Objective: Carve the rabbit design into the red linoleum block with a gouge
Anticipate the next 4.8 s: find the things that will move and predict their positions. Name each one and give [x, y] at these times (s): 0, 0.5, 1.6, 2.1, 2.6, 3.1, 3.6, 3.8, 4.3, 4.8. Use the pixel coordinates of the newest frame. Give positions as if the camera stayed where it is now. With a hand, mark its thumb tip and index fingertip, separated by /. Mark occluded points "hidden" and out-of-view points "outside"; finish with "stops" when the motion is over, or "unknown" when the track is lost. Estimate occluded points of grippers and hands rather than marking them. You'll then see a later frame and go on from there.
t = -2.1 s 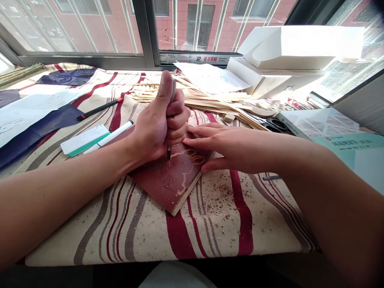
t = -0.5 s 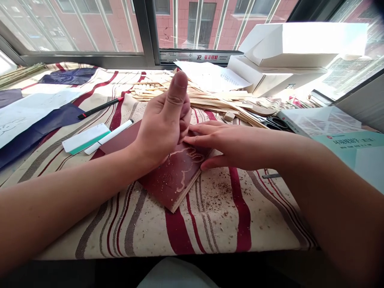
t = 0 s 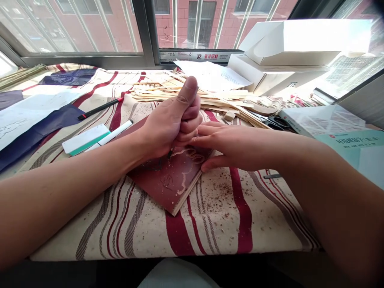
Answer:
red linoleum block: [161, 163] [161, 162] [161, 161] [156, 156] [155, 155] [156, 159] stops
wooden-handled carving gouge: [182, 124] [170, 120] [164, 117] [168, 115] [177, 126] [165, 116] [159, 118] [161, 114] [155, 118] [161, 117]
left hand: [191, 73]/[184, 115] [171, 57]/[168, 114] [172, 32]/[162, 118] [172, 73]/[168, 112] [217, 86]/[183, 128] [174, 64]/[166, 114] [158, 68]/[159, 109] [157, 59]/[158, 112] [143, 59]/[151, 109] [165, 64]/[161, 115]
right hand: [201, 166]/[180, 146] [202, 164]/[180, 141] [197, 173]/[179, 138] [189, 167]/[179, 133] [189, 169]/[184, 145] [189, 168]/[179, 133] stops

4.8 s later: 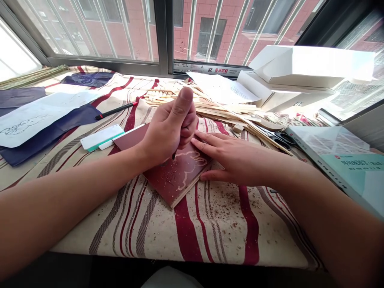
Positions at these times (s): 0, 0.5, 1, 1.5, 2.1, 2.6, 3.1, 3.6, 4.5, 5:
wooden-handled carving gouge: [181, 126] [194, 129] [176, 125] [175, 125] [180, 125] [189, 127] [169, 127] [169, 125] [175, 123] [181, 126]
left hand: [191, 80]/[182, 125] [217, 100]/[200, 133] [183, 76]/[177, 117] [187, 72]/[176, 120] [196, 73]/[181, 122] [228, 90]/[191, 130] [163, 83]/[169, 116] [171, 82]/[172, 118] [180, 61]/[175, 121] [200, 70]/[182, 128]

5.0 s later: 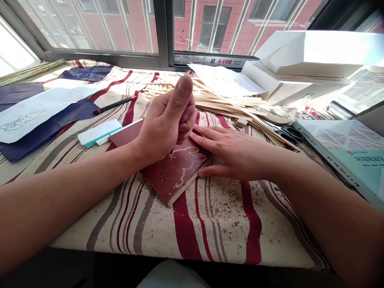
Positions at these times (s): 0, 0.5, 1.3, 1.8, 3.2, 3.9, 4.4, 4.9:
wooden-handled carving gouge: [179, 118] [173, 119] [175, 120] [174, 122] [174, 115] [173, 114] [163, 115] [166, 117]
left hand: [199, 52]/[180, 120] [176, 61]/[172, 110] [184, 53]/[173, 115] [180, 63]/[173, 112] [203, 55]/[176, 116] [176, 61]/[174, 106] [150, 69]/[161, 105] [160, 73]/[164, 105]
right hand: [196, 174]/[188, 135] [195, 173]/[187, 133] [196, 175]/[186, 134] [196, 175]/[186, 135] [194, 164]/[192, 129] [191, 168]/[187, 133] stops

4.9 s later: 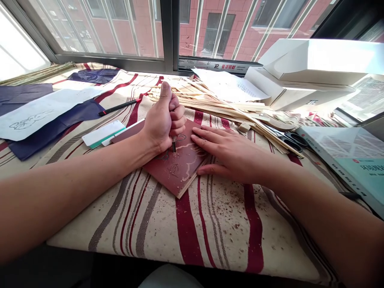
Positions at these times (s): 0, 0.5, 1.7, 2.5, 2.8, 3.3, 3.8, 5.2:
wooden-handled carving gouge: [170, 120] [165, 121] [156, 103] [173, 117] [173, 117] [168, 117] [176, 120] [152, 99]
left hand: [166, 78]/[169, 109] [152, 76]/[161, 110] [149, 52]/[160, 98] [175, 59]/[175, 116] [169, 67]/[176, 114] [158, 72]/[168, 109] [176, 71]/[175, 109] [147, 56]/[161, 86]
right hand: [192, 171]/[189, 135] [193, 172]/[190, 136] [192, 172]/[188, 137] [192, 172]/[187, 137] [192, 172]/[188, 136] [192, 171]/[188, 136] [192, 173]/[187, 136] [194, 162]/[193, 134]

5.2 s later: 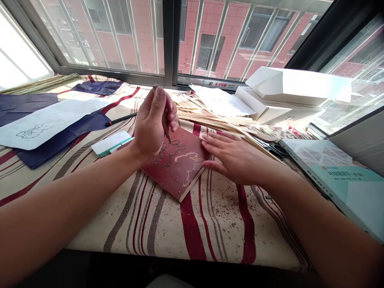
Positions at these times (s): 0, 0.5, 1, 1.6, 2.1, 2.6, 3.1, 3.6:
red linoleum block: [172, 158] [169, 162] [172, 156] [182, 161] [188, 162] [184, 166] [184, 170] [185, 169]
wooden-handled carving gouge: [164, 118] [197, 135] [218, 130] [228, 129] [231, 129] [237, 128] [234, 131] [229, 136]
left hand: [162, 86]/[173, 110] [204, 141]/[224, 121] [157, 176]/[173, 146] [161, 199]/[182, 155] [172, 199]/[187, 157] [193, 149]/[194, 139] [192, 147]/[193, 141] [187, 144]/[192, 140]
right hand: [196, 170]/[193, 145] [189, 145]/[190, 141] [207, 134]/[213, 133] [222, 123]/[220, 134] [227, 120]/[221, 137] [230, 119]/[224, 135] [226, 125]/[224, 136] [233, 120]/[221, 143]

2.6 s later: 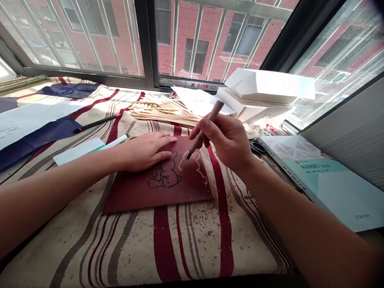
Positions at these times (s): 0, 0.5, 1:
wooden-handled carving gouge: [205, 130] [202, 133] [197, 139]
left hand: [172, 153]/[175, 142] [171, 151]/[174, 145] [165, 148]/[172, 143]
right hand: [195, 120]/[196, 137] [190, 128]/[195, 139] [198, 121]/[192, 146]

